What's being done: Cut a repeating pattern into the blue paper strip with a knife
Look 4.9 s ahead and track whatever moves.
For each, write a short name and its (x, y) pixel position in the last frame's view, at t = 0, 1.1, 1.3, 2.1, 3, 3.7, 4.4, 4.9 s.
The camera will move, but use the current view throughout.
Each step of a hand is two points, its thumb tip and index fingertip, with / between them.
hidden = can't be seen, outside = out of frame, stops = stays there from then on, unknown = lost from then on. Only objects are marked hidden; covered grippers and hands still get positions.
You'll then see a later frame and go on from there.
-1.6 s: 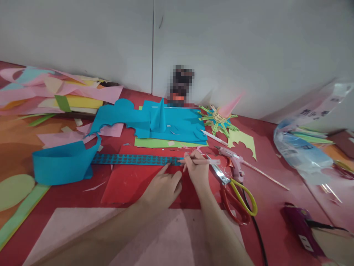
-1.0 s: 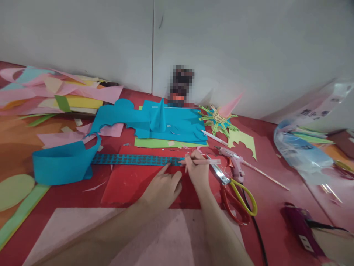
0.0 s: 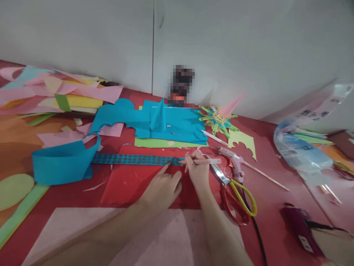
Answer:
pink craft knife: (201, 162) (202, 161) (202, 161) (201, 162) (201, 161) (207, 162) (209, 165) (214, 163)
left hand: (176, 180)/(178, 187) (176, 180)/(178, 187) (176, 180)/(178, 187) (176, 181)/(179, 187) (176, 180)/(178, 186) (177, 180)/(178, 187) (180, 184)/(181, 190) (187, 189)/(182, 167)
right hand: (186, 154)/(192, 163) (188, 155)/(194, 163) (188, 154)/(194, 163) (187, 155)/(192, 163) (187, 155)/(192, 163) (193, 153)/(198, 163) (197, 150)/(197, 160) (204, 150)/(202, 159)

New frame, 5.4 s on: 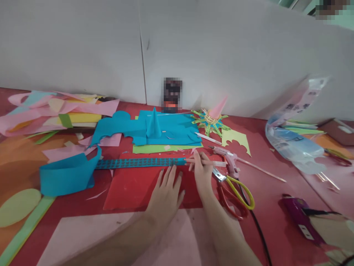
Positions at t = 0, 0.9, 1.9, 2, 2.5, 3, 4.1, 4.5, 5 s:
pink craft knife: (205, 162) (198, 164) stops
right hand: (196, 150)/(194, 160) (183, 156)/(189, 166) stops

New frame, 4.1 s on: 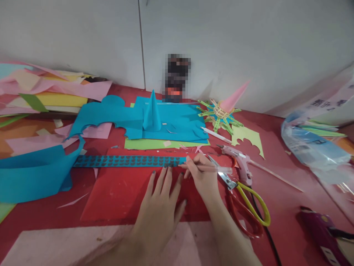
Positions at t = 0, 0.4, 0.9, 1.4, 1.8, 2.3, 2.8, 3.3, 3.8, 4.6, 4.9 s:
pink craft knife: (205, 168) (206, 168) (207, 169) (225, 166) (228, 167) (215, 166) (211, 166) (213, 167) (209, 166) stops
left hand: (185, 197)/(182, 176) (184, 198)/(181, 176) (184, 198)/(181, 176) (180, 197)/(180, 175) (185, 199)/(187, 177) (185, 198)/(185, 176) (187, 199)/(185, 178) (183, 198)/(185, 177) (189, 201)/(193, 184) (187, 205)/(192, 181) (187, 205)/(192, 181)
right hand: (187, 157)/(193, 170) (187, 158)/(192, 170) (189, 158)/(194, 171) (211, 152)/(212, 163) (215, 152)/(214, 163) (197, 152)/(201, 163) (193, 154)/(199, 165) (196, 153)/(199, 162) (192, 154)/(192, 160) (197, 152)/(198, 157) (193, 153)/(198, 165)

